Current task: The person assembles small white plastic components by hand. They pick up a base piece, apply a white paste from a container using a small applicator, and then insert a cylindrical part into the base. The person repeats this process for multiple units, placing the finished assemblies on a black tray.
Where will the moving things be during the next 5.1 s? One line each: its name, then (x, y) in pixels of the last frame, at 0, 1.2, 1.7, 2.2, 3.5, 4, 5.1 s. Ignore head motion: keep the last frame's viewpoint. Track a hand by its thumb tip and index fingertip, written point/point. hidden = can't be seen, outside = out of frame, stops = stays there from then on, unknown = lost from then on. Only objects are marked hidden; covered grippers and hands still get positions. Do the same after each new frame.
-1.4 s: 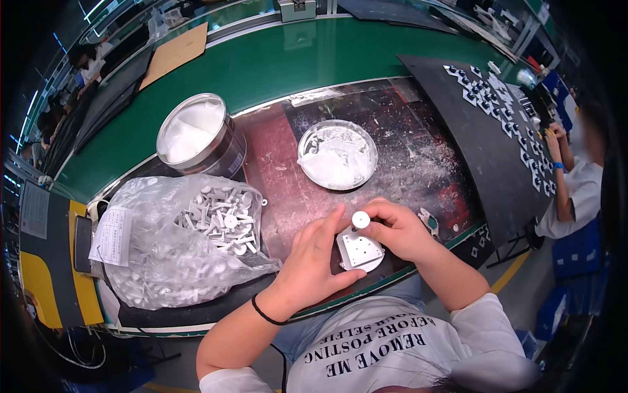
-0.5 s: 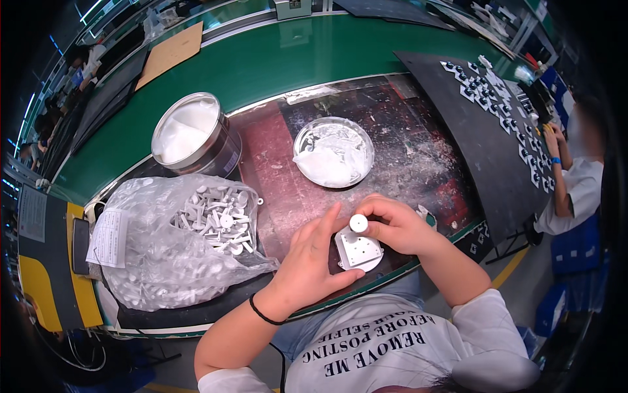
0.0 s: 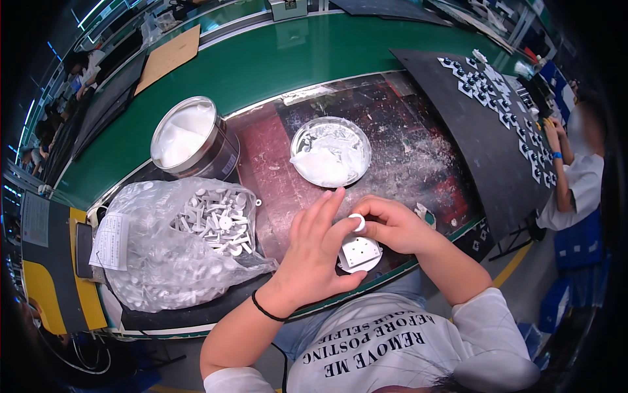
white round base with square plate: (360, 253) (354, 251) (341, 254) (336, 256) (284, 68) (266, 74) (130, 131)
white plastic pin with disc head: (357, 222) (359, 222) (355, 226) (348, 229) (272, 59) (254, 68) (122, 127)
left hand: (355, 272)/(359, 217) (356, 271)/(345, 201) (362, 275)/(345, 202) (362, 276)/(346, 199) (300, 73)/(253, 40) (282, 78)/(234, 53) (215, 196)/(206, 215)
right hand: (355, 232)/(348, 223) (359, 234)/(354, 224) (362, 233)/(357, 225) (367, 236)/(355, 222) (405, 244)/(393, 224) (405, 242)/(392, 222) (440, 195)/(431, 218)

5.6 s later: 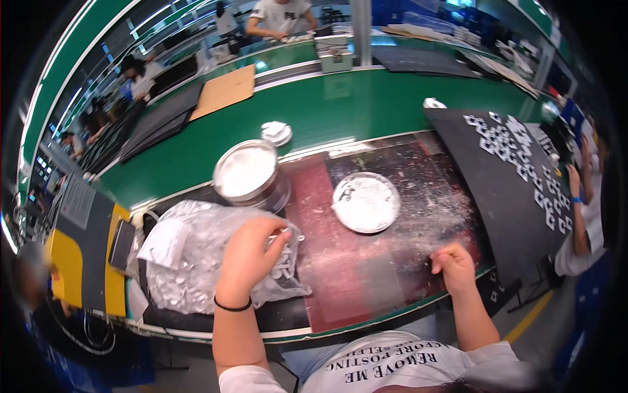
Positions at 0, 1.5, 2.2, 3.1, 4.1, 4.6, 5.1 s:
white round plastic base: (434, 104) (403, 109) (407, 216) (381, 278) (390, 275) stops
white square plate with black ring: hidden hidden hidden hidden (536, 197) (524, 195) (520, 195)
left hand: (286, 234)/(282, 229) (295, 228)/(291, 227) (286, 230)/(284, 229) (277, 238)/(280, 230) (357, 284)/(358, 244) (359, 293)/(360, 251) (357, 290)/(361, 249)
right hand: (439, 255)/(437, 255) (402, 121)/(408, 102) (419, 206)/(419, 190) (388, 303)/(394, 277) (530, 198)/(543, 201) (522, 201)/(537, 192) (518, 205)/(532, 190)

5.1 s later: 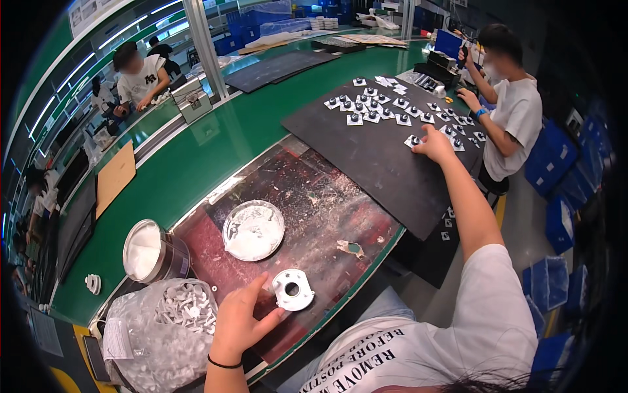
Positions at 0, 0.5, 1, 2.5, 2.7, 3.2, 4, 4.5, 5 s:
white square plate with black ring: (413, 141) (344, 221) (290, 294) (294, 291) stops
left hand: (282, 311)/(265, 275) (285, 310)/(284, 292) (276, 303)/(274, 301) (313, 308)/(270, 262) unknown
right hand: (416, 151)/(425, 129) (355, 234)/(343, 191) (302, 285)/(282, 270) (313, 301)/(299, 290) (313, 300)/(299, 290) (314, 297)/(301, 288) (317, 295)/(303, 282) (315, 310)/(303, 297) (312, 304)/(302, 297)

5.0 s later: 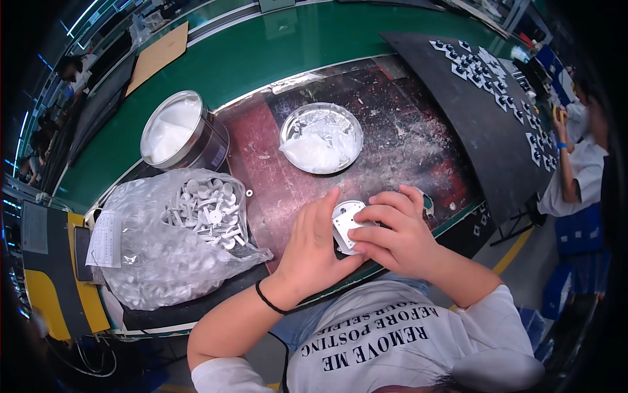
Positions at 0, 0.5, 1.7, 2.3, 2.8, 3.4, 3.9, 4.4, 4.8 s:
white plastic pin with disc head: hidden hidden hidden hidden (298, 208) (363, 141) (360, 145) (361, 142) (366, 127)
left hand: (357, 252)/(337, 186) (360, 253)/(338, 186) (231, 203)/(224, 187) (228, 194)/(227, 189) (287, 212)/(286, 207) (320, 227)/(312, 177) (320, 229)/(320, 185) (319, 227)/(322, 187) (320, 227)/(325, 188)
right hand: (362, 250)/(356, 237) (358, 249)/(349, 242) (395, 233)/(390, 221) (401, 228)/(395, 222) (343, 199)/(330, 187) (373, 142)/(372, 136) (368, 148)/(368, 141) (368, 145)/(368, 140) (376, 133)/(366, 139)

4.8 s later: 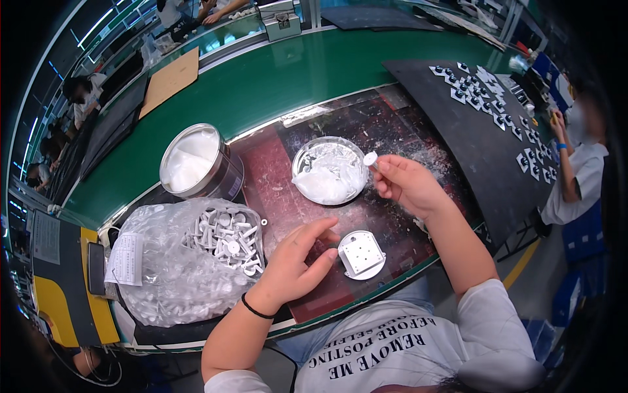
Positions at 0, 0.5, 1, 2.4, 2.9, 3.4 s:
white plastic pin with disc head: (370, 159) (368, 220) (364, 245) (354, 236) (355, 235) (351, 238)
left hand: (329, 253)/(333, 218) (341, 266)/(348, 223) (337, 267)/(346, 223) (355, 281)/(340, 211) stops
right hand: (379, 165)/(370, 170) (376, 220)/(363, 219) (371, 251)/(354, 245) (362, 243)/(354, 233) (364, 243)/(357, 234) (371, 241)/(359, 230)

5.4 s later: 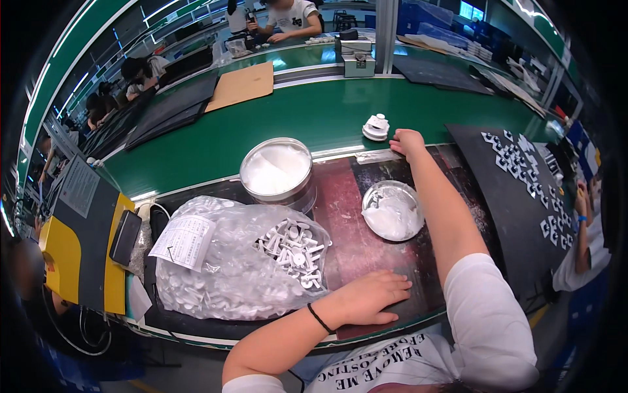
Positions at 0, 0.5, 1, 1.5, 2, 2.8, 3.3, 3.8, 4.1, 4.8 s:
left hand: (393, 317)/(407, 293) (395, 314)/(406, 293) (397, 309)/(414, 283) (397, 299)/(414, 268) (397, 297)/(413, 269) (394, 296)/(407, 266) (386, 280)/(398, 270) (386, 282)/(395, 274) stops
right hand: (394, 131)/(394, 130) (434, 196)/(423, 198) (464, 199)/(410, 204) (482, 215)/(399, 242) (481, 220)/(384, 246) (469, 223)/(374, 244) (445, 227)/(363, 252) (425, 231)/(357, 258) (425, 230)/(357, 257) (435, 229)/(358, 257)

